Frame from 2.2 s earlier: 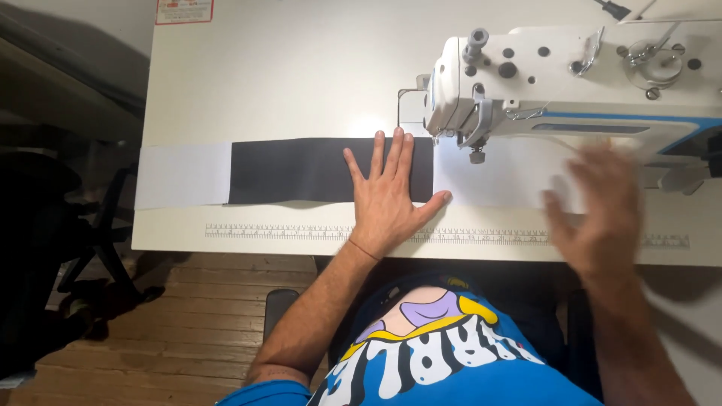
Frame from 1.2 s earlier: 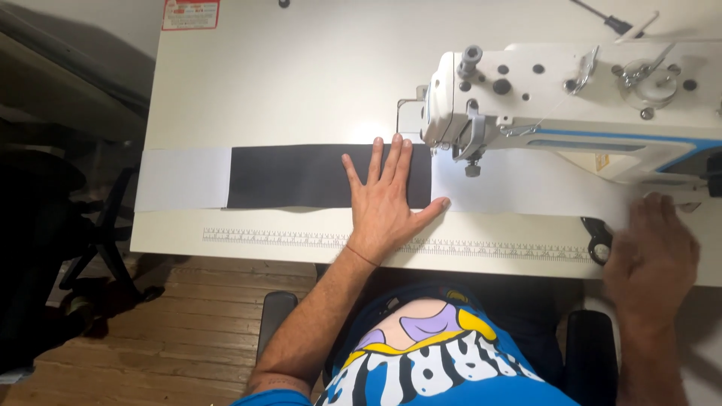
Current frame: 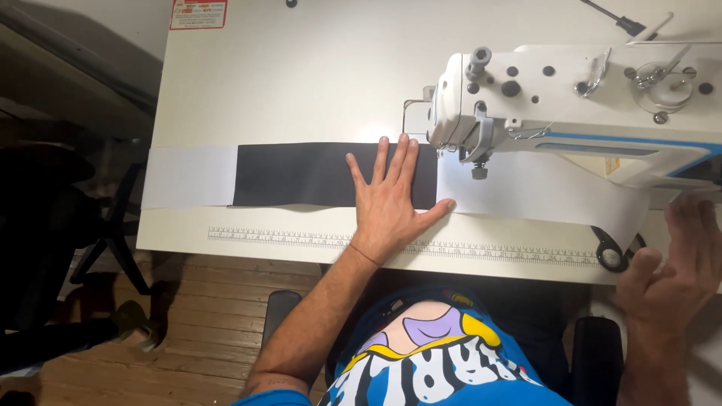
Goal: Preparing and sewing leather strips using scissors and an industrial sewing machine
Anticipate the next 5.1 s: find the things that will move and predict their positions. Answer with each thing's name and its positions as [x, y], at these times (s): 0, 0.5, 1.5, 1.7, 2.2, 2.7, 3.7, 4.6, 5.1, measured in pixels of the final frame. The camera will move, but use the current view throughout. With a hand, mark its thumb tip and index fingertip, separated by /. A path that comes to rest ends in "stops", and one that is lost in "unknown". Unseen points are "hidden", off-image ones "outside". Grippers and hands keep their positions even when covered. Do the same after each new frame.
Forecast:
sewn black strip with white ends: [380, 175] [380, 167] [378, 146] [378, 142] [380, 146] [381, 134] [380, 127] [369, 134] [356, 149]
black-handled scissors: [606, 242] [606, 242] [606, 242] [606, 242] [606, 242] [606, 242] [606, 242] [595, 226] [607, 239]
left hand: [452, 202]/[413, 139] [450, 193]/[413, 131] [451, 170]/[414, 109] [453, 167]/[414, 106] [459, 195]/[421, 109] [407, 151]/[418, 120] [406, 144]/[418, 115] [405, 139]/[403, 107] [403, 148]/[378, 115]
right hand: [648, 249]/[669, 207] [652, 252]/[669, 207] [655, 252]/[669, 207] [657, 252]/[667, 207] [653, 239]/[668, 210] [653, 235]/[668, 210] [657, 226]/[644, 214] [619, 253]/[625, 230] [600, 270]/[622, 267]

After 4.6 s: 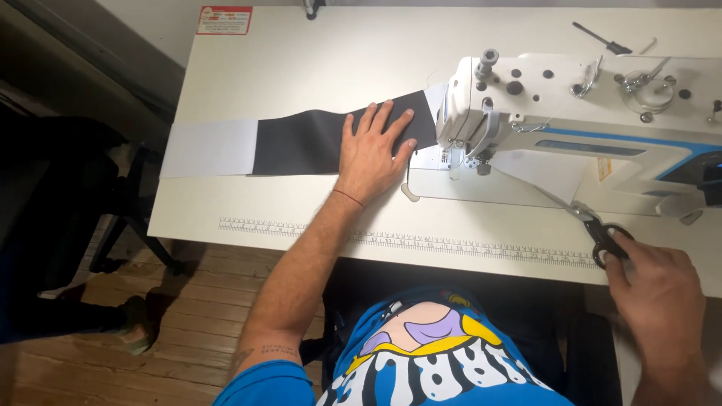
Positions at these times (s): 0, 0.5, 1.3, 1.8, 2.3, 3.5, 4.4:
sewn black strip with white ends: [378, 135] [366, 150] [361, 177] [366, 188] [370, 186] [344, 249] outside
black-handled scissors: [589, 222] [600, 233] [462, 223] [440, 201] [451, 187] hidden outside
left hand: [412, 142]/[411, 113] [410, 150]/[387, 119] [396, 173]/[369, 151] [397, 135]/[357, 109] [394, 112]/[378, 119] [315, 182]/[316, 161] outside
right hand: [611, 256]/[617, 235] [594, 272]/[614, 271] [470, 234]/[458, 264] [451, 201]/[437, 238] [463, 197]/[447, 231] unknown

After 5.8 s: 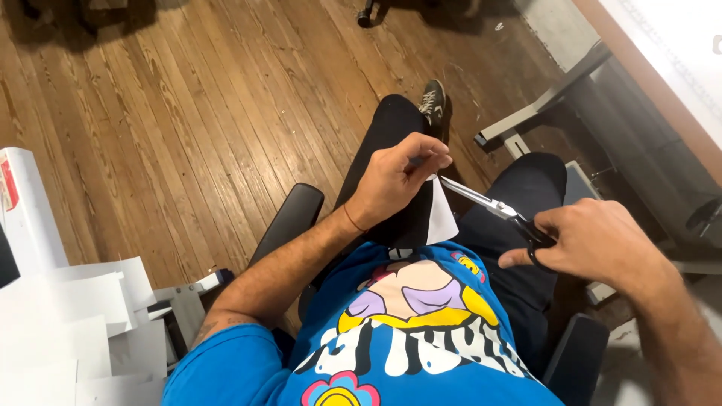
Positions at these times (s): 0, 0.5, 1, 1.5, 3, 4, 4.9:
sewn black strip with white ends: [420, 220] [413, 223] [409, 231] [408, 214] [321, 136] [63, 183] outside
black-handled scissors: [505, 214] [497, 209] [505, 154] [445, 142] [521, 77] [229, 166] [160, 228]
left hand: [445, 162]/[442, 153] [445, 167]/[443, 157] [454, 169]/[455, 160] [421, 182]/[409, 168] [304, 43]/[331, 51] outside [35, 266]/outside
right hand: [502, 265]/[567, 252] [496, 259]/[557, 243] [466, 218]/[479, 192] [424, 185]/[429, 172] [485, 152]/[457, 136] [228, 228]/[232, 210] [182, 246]/[185, 250]

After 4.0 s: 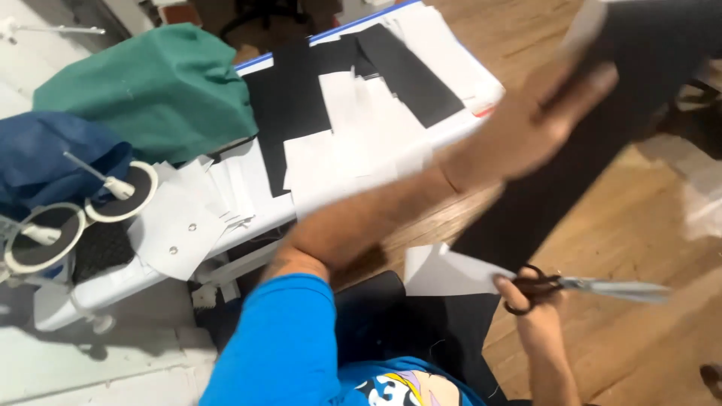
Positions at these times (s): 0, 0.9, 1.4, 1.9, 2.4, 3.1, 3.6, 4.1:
sewn black strip with white ends: [553, 175] [413, 68] [404, 73] stops
black-handled scissors: [570, 284] [482, 211] [593, 224] [639, 282] [641, 290] [649, 315] outside outside
black leather strip: hidden hidden [524, 221] [538, 271] [540, 280] [555, 297] [599, 372] outside
white strip: [434, 51] [434, 51] [434, 51] [434, 51] [451, 47] [523, 27] [649, 279] [599, 391]
white strip: hidden hidden hidden hidden [447, 52] [515, 34] [612, 279] [600, 392]
left hand: [610, 84]/[605, 43] [439, 125]/[429, 92] [519, 182]/[537, 173] [475, 102]/[457, 87] [468, 92]/[465, 96] [525, 62]/[519, 57] [586, 260]/[616, 252] [579, 400]/outside
right hand: [500, 278]/[518, 281] [468, 230]/[463, 231] [522, 225]/[538, 202] [561, 277]/[568, 272] [563, 285]/[569, 278] [570, 303]/[582, 294] [603, 379]/[607, 387] outside

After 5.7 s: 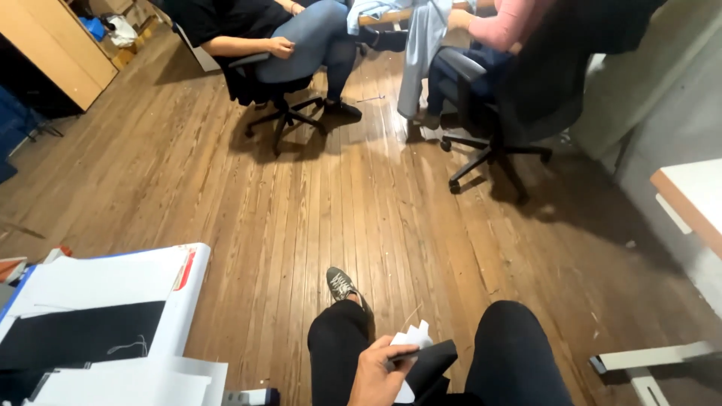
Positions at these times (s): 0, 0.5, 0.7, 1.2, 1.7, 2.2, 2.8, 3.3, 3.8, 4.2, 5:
black leather strip: [429, 367] [420, 381] [410, 357] [354, 338] [395, 308] [386, 282] [425, 277] [441, 247] [466, 294] [480, 274] [479, 301]
white strip: [404, 352] [399, 377] [362, 364] [317, 326] [361, 279] [343, 257] [374, 260] [399, 225] [433, 245] [445, 248] [450, 257]
white strip: [419, 336] [420, 352] [379, 325] [341, 301] [383, 273] [358, 221] [483, 267] [538, 234] [498, 256] [503, 229] [504, 246]
left hand: [416, 355]/[422, 346] [417, 376]/[417, 360] [381, 366]/[353, 318] [340, 338]/[323, 320] [379, 361]/[376, 341] [368, 286]/[360, 272] [400, 260]/[395, 253] [425, 249]/[419, 218] [456, 266]/[457, 234] [438, 256]/[438, 237] [445, 264]/[451, 251]

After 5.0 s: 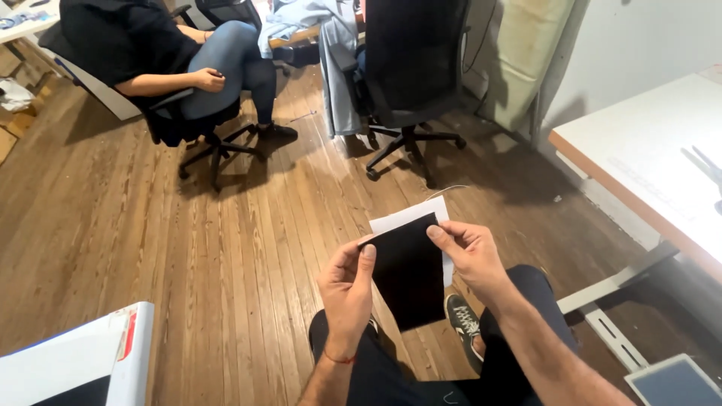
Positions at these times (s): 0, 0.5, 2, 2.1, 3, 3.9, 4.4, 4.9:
black leather strip: [408, 273] [412, 278] [438, 207] [455, 184] [685, 228] outside [717, 219] outside
white strip: [370, 239] [375, 246] [428, 169] [447, 140] [695, 184] outside outside outside
white strip: [426, 220] [419, 218] [642, 142] stops
left hand: [371, 247]/[374, 235] [376, 256]/[379, 250] [412, 178]/[416, 176] [433, 149]/[436, 150] [675, 182]/[676, 194] [721, 238]/outside outside outside
right hand: [429, 226]/[426, 243] [431, 232]/[429, 225] unknown

